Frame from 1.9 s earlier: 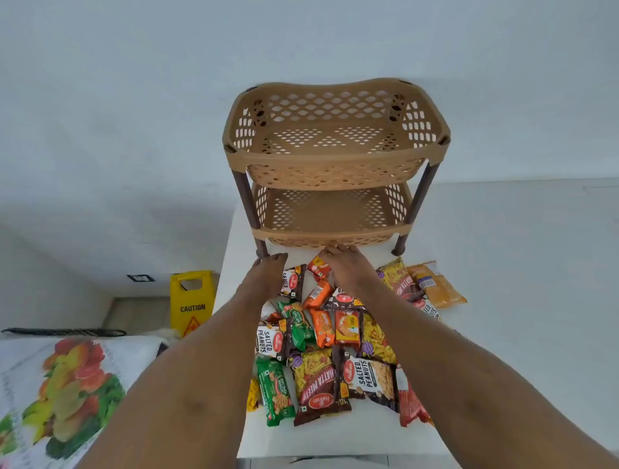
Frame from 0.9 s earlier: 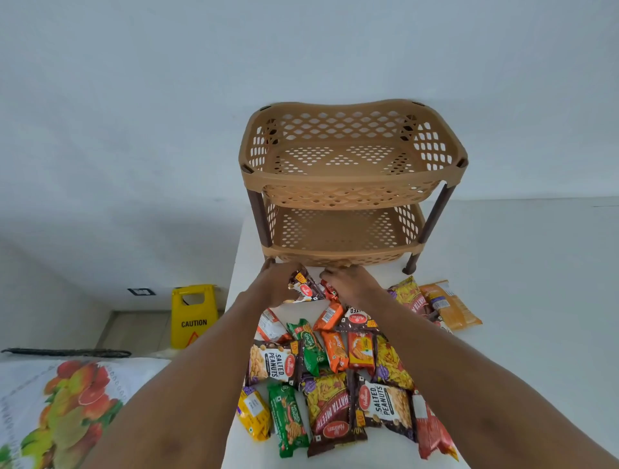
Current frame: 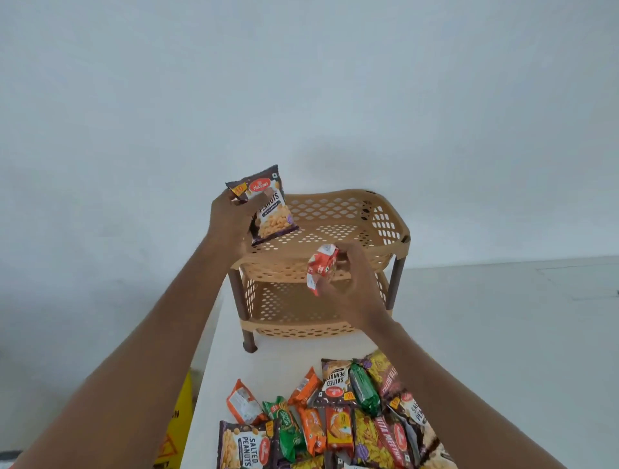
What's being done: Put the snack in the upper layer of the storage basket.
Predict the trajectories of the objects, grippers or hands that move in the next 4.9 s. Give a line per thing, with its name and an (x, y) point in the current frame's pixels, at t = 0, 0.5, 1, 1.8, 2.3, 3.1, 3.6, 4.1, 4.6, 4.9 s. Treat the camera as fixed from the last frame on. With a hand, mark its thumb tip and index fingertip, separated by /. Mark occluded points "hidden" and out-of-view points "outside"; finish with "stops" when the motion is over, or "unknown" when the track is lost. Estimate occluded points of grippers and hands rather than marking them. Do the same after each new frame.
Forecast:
salted peanuts packet: (264, 205) (269, 224) (270, 234) (277, 235) (277, 234) (273, 230) stops
small red and yellow biscuit pack: (322, 267) (326, 208) (312, 233) (295, 232) (296, 228) stops
orange and white biscuit pack: (246, 403) (246, 403) (246, 403) (246, 403) (246, 403) (246, 403) (246, 403) (251, 406) (246, 372) (260, 292)
green biscuit pack: (285, 427) (285, 427) (285, 427) (285, 427) (285, 427) (285, 427) (285, 427) (285, 425) (286, 416) (267, 354)
left hand: (272, 195)/(264, 190) (272, 214)/(258, 215) (270, 226)/(266, 216) (264, 243)/(276, 230) (266, 232)/(267, 225) (262, 318)/(262, 316) (223, 411)/(251, 378) (231, 408)/(251, 384) (234, 383)/(233, 355) (248, 311)/(240, 283)
right hand: (314, 271)/(328, 247) (318, 198)/(334, 195) (301, 220)/(323, 206) (296, 229)/(304, 220) (303, 232)/(310, 218) (282, 328)/(287, 326) (289, 438)/(274, 396) (280, 439)/(272, 387) (283, 430)/(275, 377) (277, 376)/(257, 338)

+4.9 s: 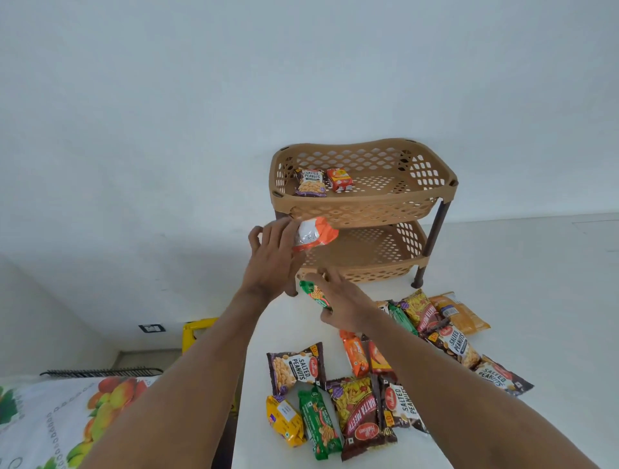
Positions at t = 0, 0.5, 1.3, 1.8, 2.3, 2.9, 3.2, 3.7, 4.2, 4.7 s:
orange and white biscuit pack: (314, 233) (316, 140) (312, 200) (313, 201) (314, 196) stops
green biscuit pack: (315, 293) (370, 147) (334, 199) (331, 200) (333, 194) stops
salted peanuts packet: (296, 367) (296, 367) (296, 367) (296, 367) (296, 367) (296, 367) (296, 367) (294, 363) (294, 332) (309, 302)
green biscuit pack: (320, 422) (320, 422) (320, 422) (320, 422) (320, 422) (320, 422) (320, 422) (325, 423) (311, 402) (340, 337)
left hand: (302, 251)/(295, 224) (315, 157)/(302, 150) (315, 204)/(300, 190) (302, 204)/(302, 197) (310, 177)/(310, 179) (290, 297)/(288, 293) (304, 364)/(292, 336) (299, 374)/(296, 348) (306, 341)/(288, 339) (327, 298)/(316, 292)
right hand: (327, 311)/(308, 277) (361, 163)/(389, 121) (334, 202)/(348, 181) (332, 199)/(339, 194) (343, 181)/(341, 175) (337, 298)/(336, 297) (344, 361)/(341, 351) (314, 415)/(318, 387) (304, 398)/(316, 355) (333, 340)/(344, 320)

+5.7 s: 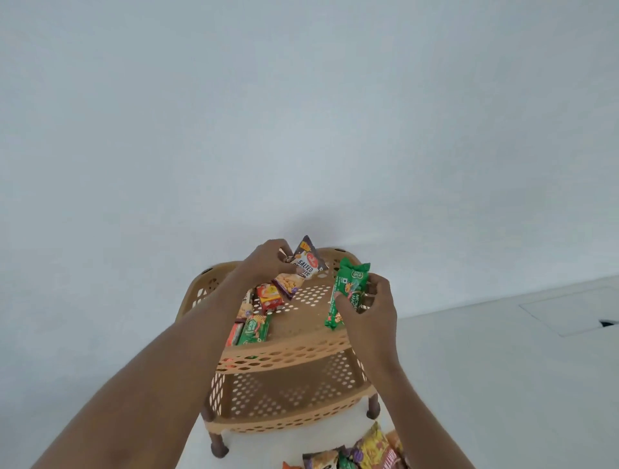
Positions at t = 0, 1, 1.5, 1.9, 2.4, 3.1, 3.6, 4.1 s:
salted peanuts packet: (301, 267) (302, 288) (305, 284) stops
green biscuit pack: (347, 291) (321, 296) (283, 318) (280, 319) (289, 317) stops
small orange biscuit pack: (291, 465) (291, 465) (291, 465) (291, 465) (291, 465) (291, 465) (291, 465) outside
left hand: (303, 272)/(291, 261) (278, 294)/(293, 281) (259, 304)/(260, 298) (263, 318)/(261, 311) (271, 371)/(273, 365) outside outside outside
right hand: (338, 293)/(359, 274) (318, 303)/(332, 285) (285, 318)/(289, 302) (286, 311)/(287, 298) (327, 352)/(329, 353) outside outside outside/(277, 466)

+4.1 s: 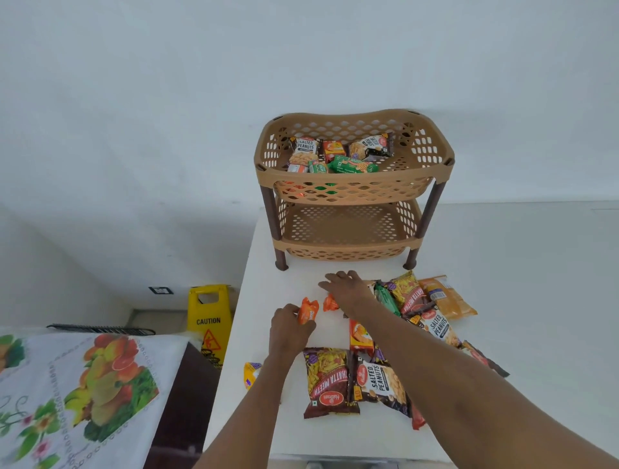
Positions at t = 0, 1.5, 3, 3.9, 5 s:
small orange biscuit pack: (308, 310) (326, 183) (357, 190) stops
small orange biscuit pack: (332, 302) (355, 143) (383, 189) stops
yellow and maroon Khatta Meetha packet: (408, 293) (408, 293) (408, 293) (404, 294) (418, 120)
left hand: (313, 322)/(300, 312) (336, 189)/(320, 173) (357, 196)/(338, 166) stops
right hand: (352, 305)/(326, 281) (347, 132)/(349, 138) (415, 184)/(416, 189) (404, 297)/(417, 288) (408, 121)/(425, 102)

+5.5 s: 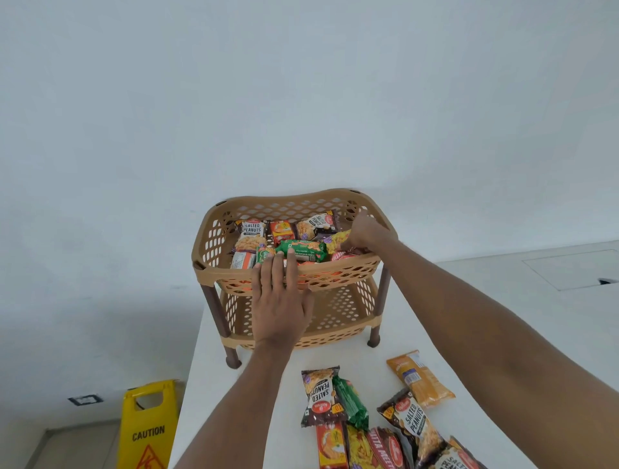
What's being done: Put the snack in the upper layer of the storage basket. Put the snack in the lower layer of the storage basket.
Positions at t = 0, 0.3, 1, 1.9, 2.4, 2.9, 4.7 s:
salted peanuts packet: (321, 395) (321, 395) (321, 395) (321, 395) (319, 392) (332, 386) (261, 298)
left hand: (307, 285)/(285, 254) (308, 286)/(286, 254) (301, 310)/(287, 270) (321, 395)/(306, 385) (322, 398)/(311, 397) (326, 386)/(322, 381) (304, 435)/(280, 385)
right hand: (338, 249)/(361, 217) (344, 244)/(353, 249) (356, 278)/(352, 266) (354, 407)/(357, 388) (345, 384)/(350, 374) (326, 386)/(328, 379) (265, 307)/(277, 292)

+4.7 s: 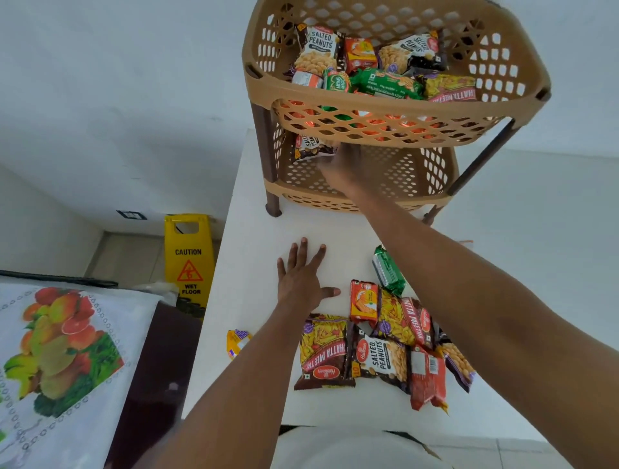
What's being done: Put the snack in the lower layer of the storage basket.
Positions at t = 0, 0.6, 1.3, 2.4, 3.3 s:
yellow and maroon Khatta Meetha packet: (325, 352) (325, 352) (312, 337) (442, 254) (321, 167)
small red and yellow biscuit pack: (364, 301) (364, 301) (364, 301) (365, 296) (352, 272)
left hand: (337, 288)/(320, 242) (340, 286)/(322, 267) (314, 333)/(315, 308) (367, 282)/(342, 272) (356, 282)/(350, 256)
right hand: (319, 159)/(334, 144) (385, 302)/(385, 297) (370, 366)/(363, 322) (438, 265)/(444, 253) (316, 173)/(325, 167)

